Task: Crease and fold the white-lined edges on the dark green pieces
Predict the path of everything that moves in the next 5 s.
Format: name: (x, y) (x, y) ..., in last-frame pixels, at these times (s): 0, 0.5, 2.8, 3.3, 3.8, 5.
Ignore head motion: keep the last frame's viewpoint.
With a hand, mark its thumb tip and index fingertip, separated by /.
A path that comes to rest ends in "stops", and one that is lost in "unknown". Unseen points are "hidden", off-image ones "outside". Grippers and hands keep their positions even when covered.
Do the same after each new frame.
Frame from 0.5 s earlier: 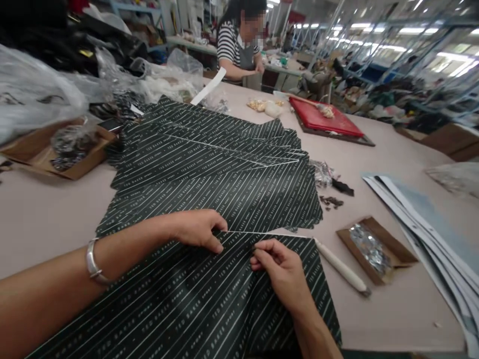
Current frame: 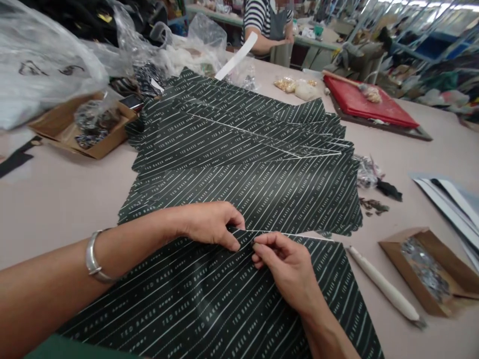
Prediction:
dark green striped fabric panel with white edge strip: (221, 299) (223, 297) hidden hidden hidden (232, 311)
small silver metal washer: hidden hidden hidden (418, 268) (405, 257) (250, 251)
right hand: (254, 244)/(252, 245) (249, 246)/(245, 247) (448, 276)/(430, 271) (423, 275)/(418, 276) (408, 259)/(405, 264) (256, 252)/(254, 257)

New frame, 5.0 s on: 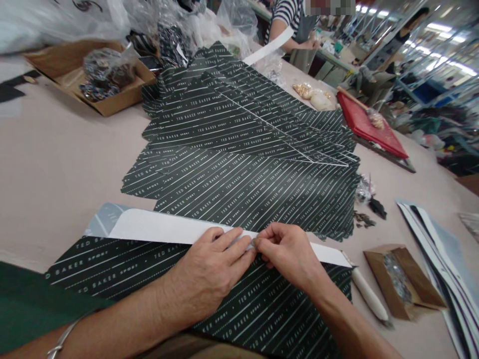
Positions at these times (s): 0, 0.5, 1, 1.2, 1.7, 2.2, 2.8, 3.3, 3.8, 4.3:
dark green striped fabric panel with white edge strip: (236, 294) (234, 295) (252, 287) (245, 297) (237, 295) (238, 291) (242, 292) (239, 289) (226, 301) (230, 295)
white-wrapped hand tool with metal tip: (369, 293) (369, 293) (358, 277) (358, 277) (314, 249) (292, 242) (302, 243) (300, 246) (240, 217) (279, 227)
left hand: (245, 265)/(257, 250) (242, 264)/(255, 249) (239, 257)/(259, 250) (244, 260)/(260, 250) (244, 261)/(257, 250) (245, 261)/(257, 247) (244, 263)/(257, 248) (245, 263)/(256, 247) (239, 258)/(256, 248) (240, 263)/(247, 254)
right hand: (260, 243)/(257, 247) (262, 245)/(256, 244) (371, 273)/(360, 252) (369, 284)/(363, 262) (361, 237)/(355, 238) (323, 213)/(316, 224) (331, 215)/(316, 226) (299, 222)/(280, 233) (216, 204)/(215, 227) (264, 200)/(258, 222)

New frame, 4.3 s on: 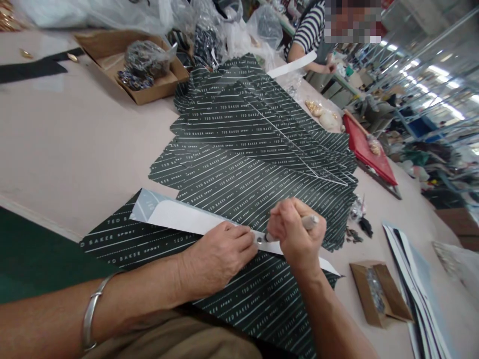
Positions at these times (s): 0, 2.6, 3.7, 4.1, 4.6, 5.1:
dark green striped fabric panel with white edge strip: (254, 187) hidden (253, 207) (235, 266) (246, 280) (259, 281)
white-wrapped hand tool with metal tip: (292, 229) (374, 246) (430, 251) (389, 308) (313, 259) (312, 255)
right hand: (288, 204)/(278, 222) (361, 249)/(359, 247) (398, 241)/(390, 245) (340, 278)/(327, 274) (285, 250)/(280, 250) (286, 248)/(280, 249)

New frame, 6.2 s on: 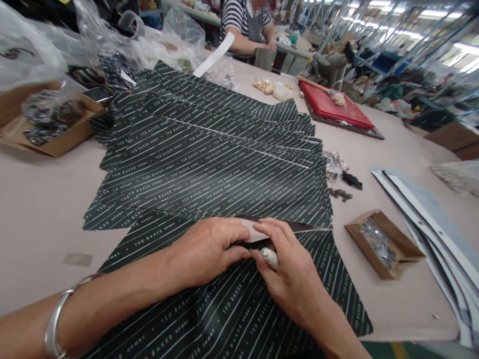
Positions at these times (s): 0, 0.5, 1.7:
dark green striped fabric panel with white edge strip: (228, 294) (235, 305) (255, 326)
white-wrapped hand tool with metal tip: (272, 261) (271, 297) (293, 343)
left hand: (249, 251)/(256, 250) (245, 263)/(234, 275) (250, 291)/(249, 304)
right hand: (261, 251)/(252, 235) (267, 274)/(255, 271) (283, 305)/(272, 308)

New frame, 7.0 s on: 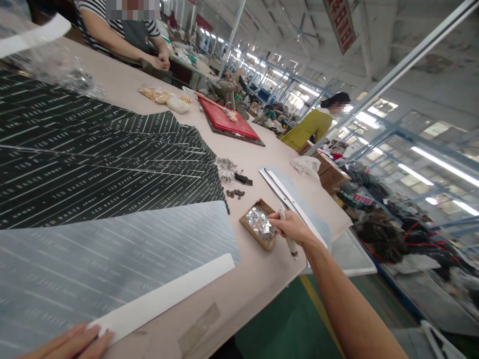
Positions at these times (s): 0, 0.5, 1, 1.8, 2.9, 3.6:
dark green striped fabric panel with white edge strip: hidden hidden (24, 314) (23, 323) (32, 313) (33, 311)
white-wrapped hand tool with metal tip: (288, 233) (288, 234) (250, 254) hidden (151, 292) (89, 334)
small silver metal washer: hidden (270, 220) (224, 248) hidden (89, 345) (80, 349)
right hand: (268, 221)/(268, 222) (269, 223)/(270, 222) (220, 250)/(224, 245) unknown

